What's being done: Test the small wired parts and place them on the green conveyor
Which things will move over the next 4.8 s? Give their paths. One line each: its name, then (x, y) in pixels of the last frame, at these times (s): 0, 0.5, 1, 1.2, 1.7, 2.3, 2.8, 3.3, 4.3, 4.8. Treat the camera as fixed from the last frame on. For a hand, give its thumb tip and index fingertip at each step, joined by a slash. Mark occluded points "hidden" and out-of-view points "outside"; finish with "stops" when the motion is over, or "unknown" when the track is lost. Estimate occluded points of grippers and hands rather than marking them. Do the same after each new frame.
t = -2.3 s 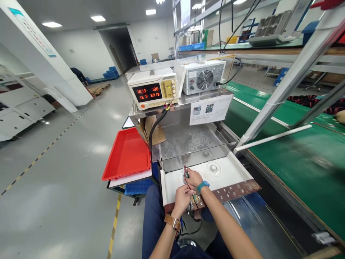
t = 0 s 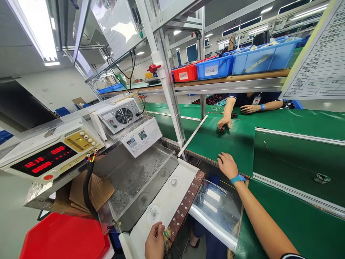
small round wired part: (322, 178) (322, 178) (300, 169) (306, 173) (151, 241) (131, 232) (138, 226) (138, 226) (147, 217) (147, 218)
left hand: (162, 223)/(162, 224) (162, 222)/(163, 224) (163, 221)/(163, 224) (162, 225)/(162, 223) outside/(162, 234) (147, 251)/(155, 241) (142, 230)/(143, 232) outside (161, 228)/(160, 227) (162, 227)/(161, 226)
right hand: (219, 159)/(217, 155) (254, 172)/(249, 167) (292, 168)/(296, 164) (290, 167)/(297, 163) (172, 226)/(166, 214) (147, 223)/(150, 214) (146, 222)/(151, 212) (148, 223)/(152, 211) (152, 220)/(152, 210) (152, 220)/(152, 210)

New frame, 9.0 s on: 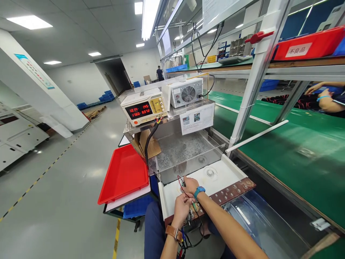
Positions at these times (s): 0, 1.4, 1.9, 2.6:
small round wired part: (184, 183) (309, 148) stops
left hand: (193, 198)/(193, 197) (190, 191)/(189, 193) (191, 194)/(191, 195) (192, 199)/(193, 199)
right hand: (183, 187)/(184, 181) (299, 164)/(305, 161) (292, 185)/(292, 191) unknown

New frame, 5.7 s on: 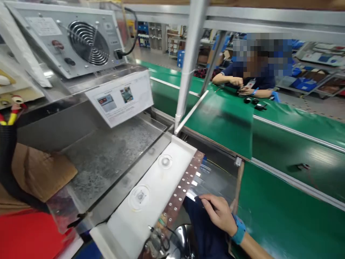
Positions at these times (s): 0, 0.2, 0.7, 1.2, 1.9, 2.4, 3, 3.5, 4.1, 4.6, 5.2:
small round wired part: (303, 167) (303, 167) (293, 159) (278, 175) (133, 211) (135, 207) (138, 201) (138, 198) (137, 199) (137, 198) (138, 201)
right hand: (203, 199)/(198, 198) (254, 183)/(247, 179) (293, 163)/(292, 153) (284, 185)/(273, 168) (131, 211)/(138, 196) (135, 208)/(137, 196) (136, 207)/(137, 194) (138, 205)/(138, 192) (137, 206)/(138, 193) (137, 206)/(137, 194) (137, 207)/(137, 196)

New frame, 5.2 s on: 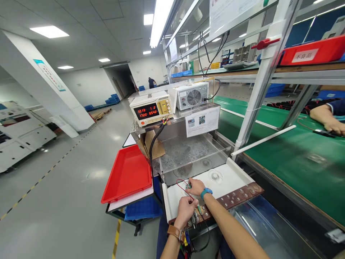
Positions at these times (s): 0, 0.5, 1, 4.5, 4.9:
small round wired part: (189, 186) (189, 184) (189, 184) (313, 127) (313, 127)
small round wired part: hidden hidden hidden outside (231, 195)
right hand: (187, 189)/(189, 183) (187, 189)/(189, 183) (187, 189)/(189, 183) outside (230, 203)/(223, 190)

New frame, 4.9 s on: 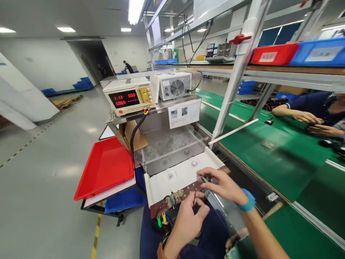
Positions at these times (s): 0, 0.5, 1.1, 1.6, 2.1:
small round wired part: (204, 178) (168, 173) (169, 174) stops
left hand: (210, 207)/(205, 197) (168, 218)/(176, 225) (171, 184)/(177, 190) (177, 184)/(178, 185) (177, 185)/(178, 186)
right hand: (203, 185)/(198, 175) (166, 176)/(169, 172) (168, 178)/(170, 173) stops

